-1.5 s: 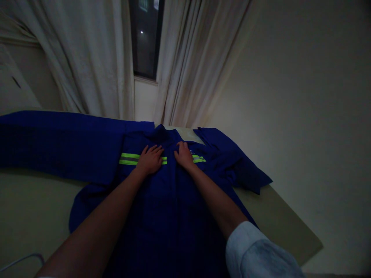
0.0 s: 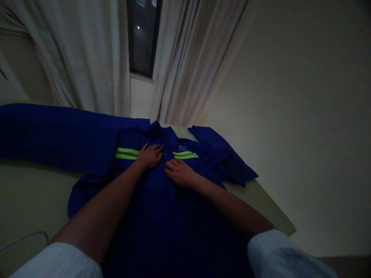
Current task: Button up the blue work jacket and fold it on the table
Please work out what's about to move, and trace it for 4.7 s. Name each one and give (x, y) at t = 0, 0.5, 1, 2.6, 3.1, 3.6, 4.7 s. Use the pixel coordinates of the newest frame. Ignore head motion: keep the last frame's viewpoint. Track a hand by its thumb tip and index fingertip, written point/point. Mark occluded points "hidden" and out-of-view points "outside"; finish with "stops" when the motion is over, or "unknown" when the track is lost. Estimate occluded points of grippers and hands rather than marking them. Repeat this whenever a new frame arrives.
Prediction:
blue work jacket with reflective stripes: (162, 192) (168, 204) (169, 213) (168, 217) (168, 210) (166, 208) (168, 221)
left hand: (161, 154)/(163, 149) (169, 197)/(166, 194) outside outside (167, 199)/(173, 180) (175, 185)/(176, 173) (177, 192)/(178, 180)
right hand: (167, 174)/(166, 175) (172, 218)/(175, 215) (172, 248)/(173, 219) (178, 228)/(174, 206) (184, 215)/(177, 207) (173, 205)/(175, 199) outside

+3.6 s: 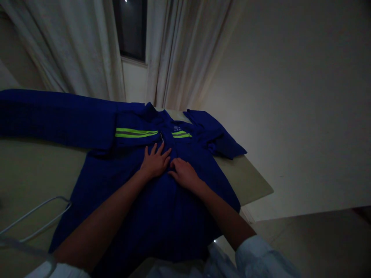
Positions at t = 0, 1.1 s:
right hand: (169, 172)/(170, 167) (179, 230)/(184, 228)

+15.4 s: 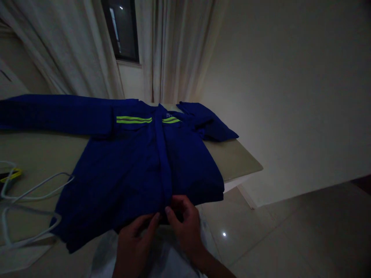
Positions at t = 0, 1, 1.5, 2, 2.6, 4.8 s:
blue work jacket with reflective stripes: (153, 160) (152, 157) (152, 151) (154, 151) (152, 150) (151, 150)
right hand: (168, 207)/(170, 198) (167, 219)/(159, 204) (175, 192)/(169, 183) (157, 114)/(159, 113) (151, 117)/(149, 117) (142, 131)/(147, 123)

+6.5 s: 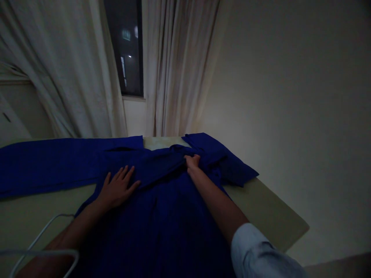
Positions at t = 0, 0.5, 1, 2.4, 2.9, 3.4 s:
blue work jacket with reflective stripes: hidden (161, 204) (168, 198) (160, 200) stops
left hand: (136, 183)/(132, 168) (139, 178)/(139, 164) (167, 181)/(168, 169) (109, 168)/(109, 167) (118, 161)/(112, 154) (121, 159)/(109, 147)

